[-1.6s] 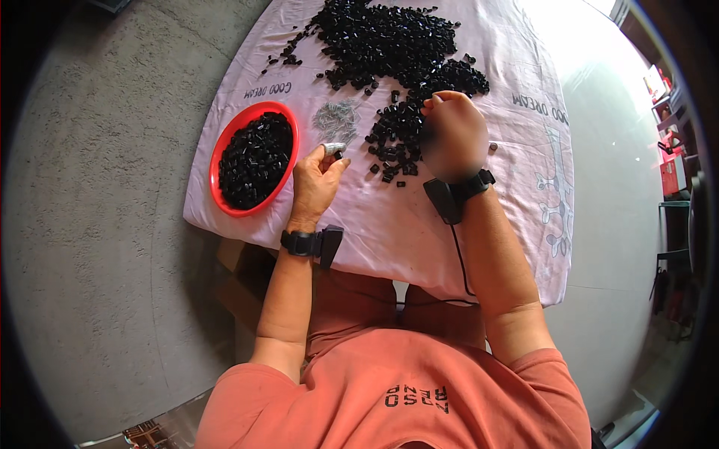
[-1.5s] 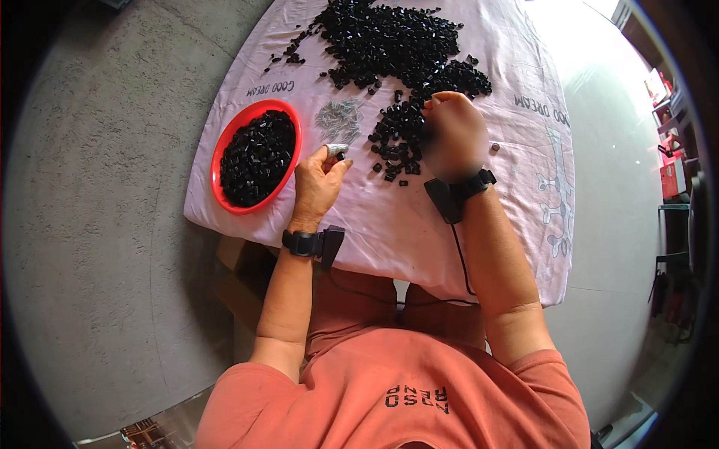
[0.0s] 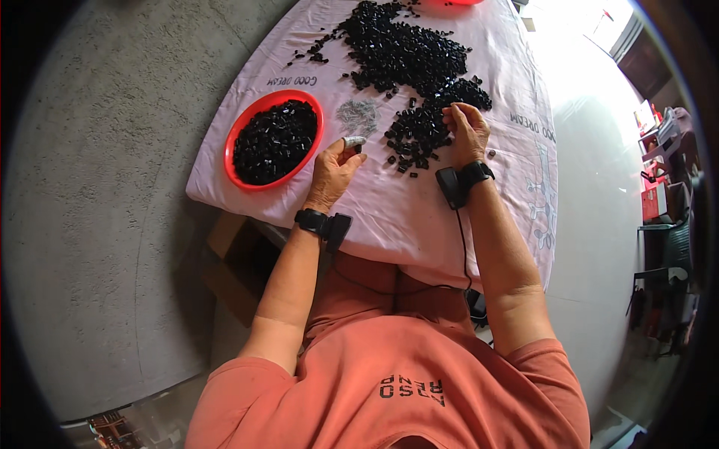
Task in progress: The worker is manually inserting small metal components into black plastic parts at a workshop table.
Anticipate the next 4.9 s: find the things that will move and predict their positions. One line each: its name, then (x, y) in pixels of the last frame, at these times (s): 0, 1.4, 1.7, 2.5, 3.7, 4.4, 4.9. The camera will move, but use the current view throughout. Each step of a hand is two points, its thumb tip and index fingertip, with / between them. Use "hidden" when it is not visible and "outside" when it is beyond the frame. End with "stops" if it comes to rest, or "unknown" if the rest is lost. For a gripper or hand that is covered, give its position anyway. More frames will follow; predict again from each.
red plastic plate: (274, 140) (273, 140) (276, 139) (263, 185) (206, 273) (236, 286) (231, 275)
batch of black plastic parts: (275, 141) (274, 142) (277, 140) (264, 185) (206, 275) (269, 263) (269, 263)
left hand: (363, 156)/(363, 147) (234, 179)/(235, 179) (239, 174)/(238, 173) (229, 211)/(243, 219) (191, 307)/(202, 299) (230, 290)/(240, 295) (223, 285)/(220, 292)
right hand: (454, 106)/(451, 104) (454, 107)/(452, 101) (458, 105)/(455, 100) (453, 106)/(452, 100) (456, 102)/(454, 96) (465, 103)/(464, 96) (462, 103)/(461, 97)

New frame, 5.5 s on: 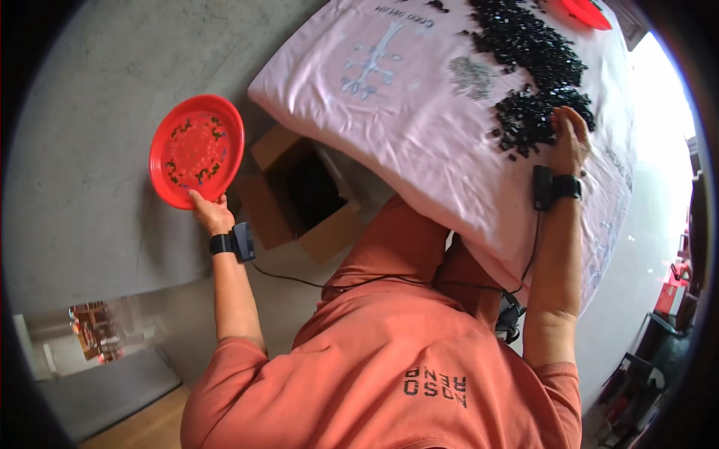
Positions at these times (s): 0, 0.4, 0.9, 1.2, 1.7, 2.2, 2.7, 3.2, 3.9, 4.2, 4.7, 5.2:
red plastic plate: (197, 150) (342, 58) (382, 49) (388, 47) stops
small black plastic part: hidden hidden hidden hidden hidden hidden hidden (531, 107) (542, 105) stops
left hand: (190, 187)/(200, 181) (296, 73)/(307, 79) (326, 73)/(328, 78) (342, 80)/(323, 78) (463, 114)/(466, 108) (483, 122)/(489, 111) (491, 135)/(504, 120) (518, 109)/(523, 99) (504, 56)/(506, 51) (458, 80)/(463, 74) (446, 94)/(449, 83) (460, 80)/(459, 79)
right hand: (563, 112)/(562, 106) (557, 111)/(557, 104) (559, 114)/(558, 107) (555, 112)/(553, 106) (553, 113)/(549, 103) (581, 127)/(579, 115) (578, 116)/(571, 108) (540, 112)/(535, 106) (546, 109)/(543, 103) stops

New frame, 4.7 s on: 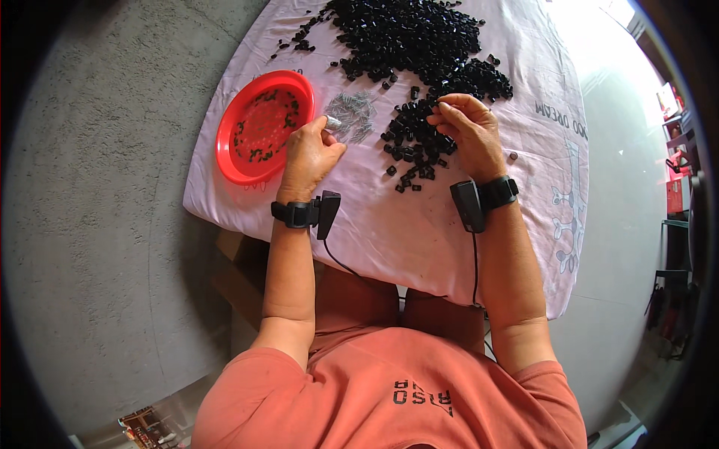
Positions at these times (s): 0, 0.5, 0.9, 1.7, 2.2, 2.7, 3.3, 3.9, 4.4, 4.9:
small black plastic part: (437, 103) (435, 101) (432, 105) (424, 113) (420, 116) (417, 115) (416, 115) (416, 114) hidden hidden
left hand: (336, 143)/(335, 130) (340, 125)/(339, 123) (346, 113)/(347, 108) (414, 108)/(414, 101) (409, 106)/(409, 98) (409, 106)/(416, 95) (407, 106)/(422, 89) (409, 106)/(411, 97) (412, 108)/(420, 93) (363, 123)/(367, 114)
right hand: (443, 105)/(439, 100) (441, 105)/(435, 98) (437, 108)/(430, 99) (433, 114)/(425, 107) (428, 117)/(419, 111) (426, 115)/(418, 109) (420, 120)/(414, 111) (423, 115)/(416, 113) (425, 118)/(418, 115) (428, 111)/(421, 111)

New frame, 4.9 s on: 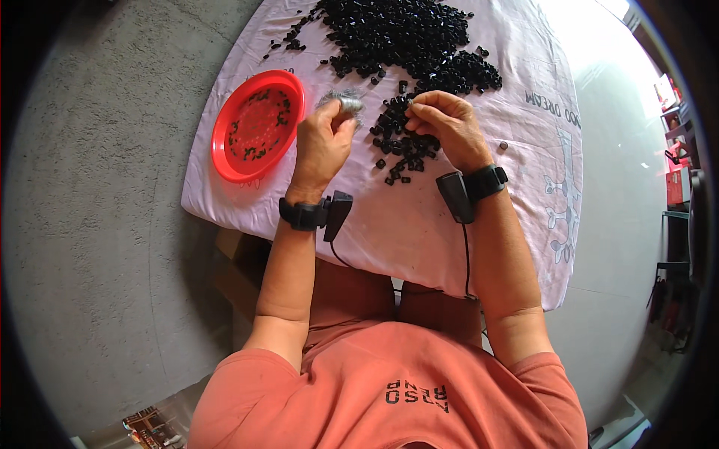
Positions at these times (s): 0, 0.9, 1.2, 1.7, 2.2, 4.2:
small black plastic part: hidden hidden hidden (365, 134) (382, 131) (385, 125)
left hand: (353, 118)/(356, 110) (362, 152)/(363, 137) (363, 147)/(361, 134) (367, 139)/(365, 137) (380, 137)/(381, 129) (379, 124)/(381, 122)
right hand: (416, 105)/(410, 105) (430, 96)/(423, 94) (430, 96)/(423, 94) (413, 109)/(407, 111) (402, 123)/(397, 126) (395, 128)/(390, 124)

